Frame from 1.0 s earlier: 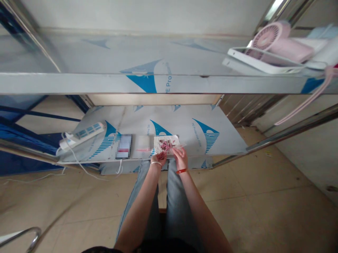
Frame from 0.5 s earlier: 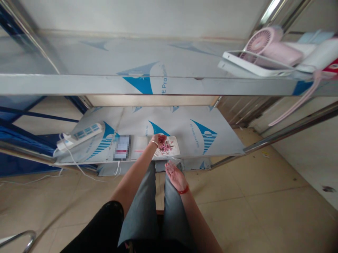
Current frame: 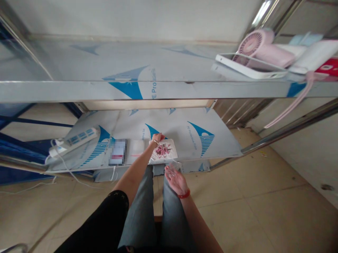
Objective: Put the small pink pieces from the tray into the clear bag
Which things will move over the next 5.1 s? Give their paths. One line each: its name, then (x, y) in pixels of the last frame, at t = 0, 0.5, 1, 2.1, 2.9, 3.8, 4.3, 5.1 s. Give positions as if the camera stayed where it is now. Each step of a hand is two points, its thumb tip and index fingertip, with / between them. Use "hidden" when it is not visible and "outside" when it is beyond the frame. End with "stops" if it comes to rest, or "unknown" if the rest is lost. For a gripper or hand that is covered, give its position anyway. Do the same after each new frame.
small clear zip bag: (174, 167) (174, 168) (160, 180) (154, 185) (157, 174) stops
left hand: (161, 133)/(163, 134) (157, 139)/(159, 141) (158, 177)/(159, 178) (152, 174)/(152, 175) (155, 181)/(153, 182) (151, 177)/(150, 179) (155, 181)/(153, 183) (156, 182)/(154, 184)
right hand: (174, 171)/(171, 164) (176, 171)/(171, 165) (164, 181)/(157, 178) (156, 183)/(157, 185) (158, 178)/(159, 179) (158, 180)/(161, 181) (156, 181)/(157, 184) (155, 183)/(157, 185)

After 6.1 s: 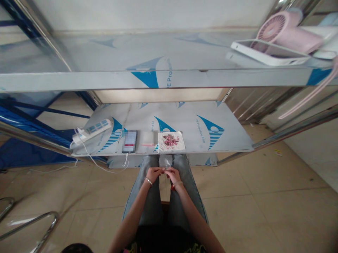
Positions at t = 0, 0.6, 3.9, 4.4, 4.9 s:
left hand: (164, 169)/(164, 172) (159, 163)/(159, 165) (161, 161)/(167, 162) (160, 154)/(167, 152) unknown
right hand: (165, 171)/(166, 174) (163, 163)/(165, 170) (166, 164)/(160, 166) (171, 160)/(165, 162) (175, 152)/(169, 156)

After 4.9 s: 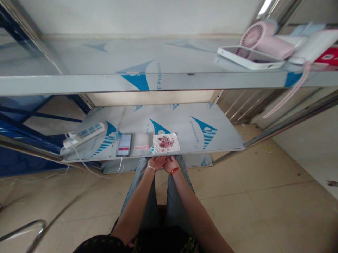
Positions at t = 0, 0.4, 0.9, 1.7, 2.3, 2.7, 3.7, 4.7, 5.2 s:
small clear zip bag: hidden hidden hidden hidden hidden (143, 140) (151, 144) (156, 163) (158, 162)
right hand: (170, 154)/(164, 158) (169, 161)/(165, 161) (174, 173)/(173, 168) (177, 176)/(177, 164) (176, 158)/(176, 156) (170, 145)/(170, 147) (155, 151)/(152, 150) (154, 162)/(157, 166) (159, 157)/(159, 161)

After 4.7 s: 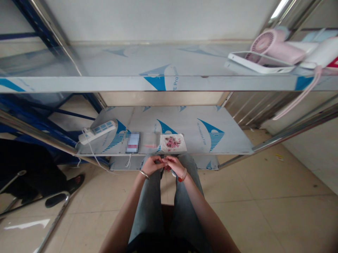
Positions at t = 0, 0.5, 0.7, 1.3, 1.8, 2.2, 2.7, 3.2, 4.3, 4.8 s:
small clear zip bag: (163, 161) (166, 160) (166, 160) (169, 163) (170, 158) (171, 160) (174, 165) (171, 161) (166, 151) (166, 152)
left hand: (167, 164)/(164, 165) (168, 159)/(167, 161) (167, 159)/(166, 161) (166, 160)/(166, 163) (171, 163)/(172, 165) (172, 165)/(173, 167) (173, 174)/(177, 159) (174, 166)/(171, 153) (170, 150)/(166, 143) (169, 153)/(167, 148)
right hand: (162, 160)/(164, 164) (167, 155)/(167, 159) (167, 155)/(167, 160) (172, 163)/(174, 166) (176, 164)/(173, 164) (175, 166)/(172, 162) (174, 168)/(172, 164) (175, 158)/(173, 157) (181, 139)/(180, 140) (174, 139)/(175, 139)

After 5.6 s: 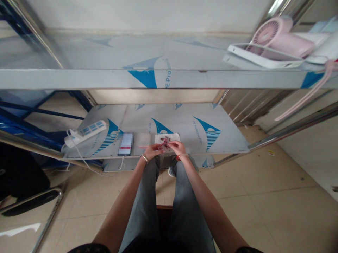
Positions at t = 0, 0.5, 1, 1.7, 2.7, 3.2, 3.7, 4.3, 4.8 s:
left hand: (165, 152)/(163, 147) (157, 144)/(158, 142) (160, 148)/(158, 141) (162, 150)/(159, 143) (159, 149)/(157, 142) (161, 152)/(159, 144) stops

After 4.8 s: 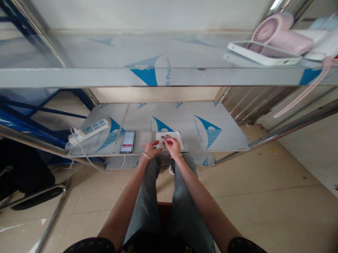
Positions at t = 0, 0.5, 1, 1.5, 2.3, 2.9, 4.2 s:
right hand: (165, 141)/(165, 142) (165, 148)/(166, 147) (166, 147)/(165, 148) (162, 143)/(162, 142) (164, 144)/(164, 144) (164, 143)/(164, 143) (163, 149)/(162, 145)

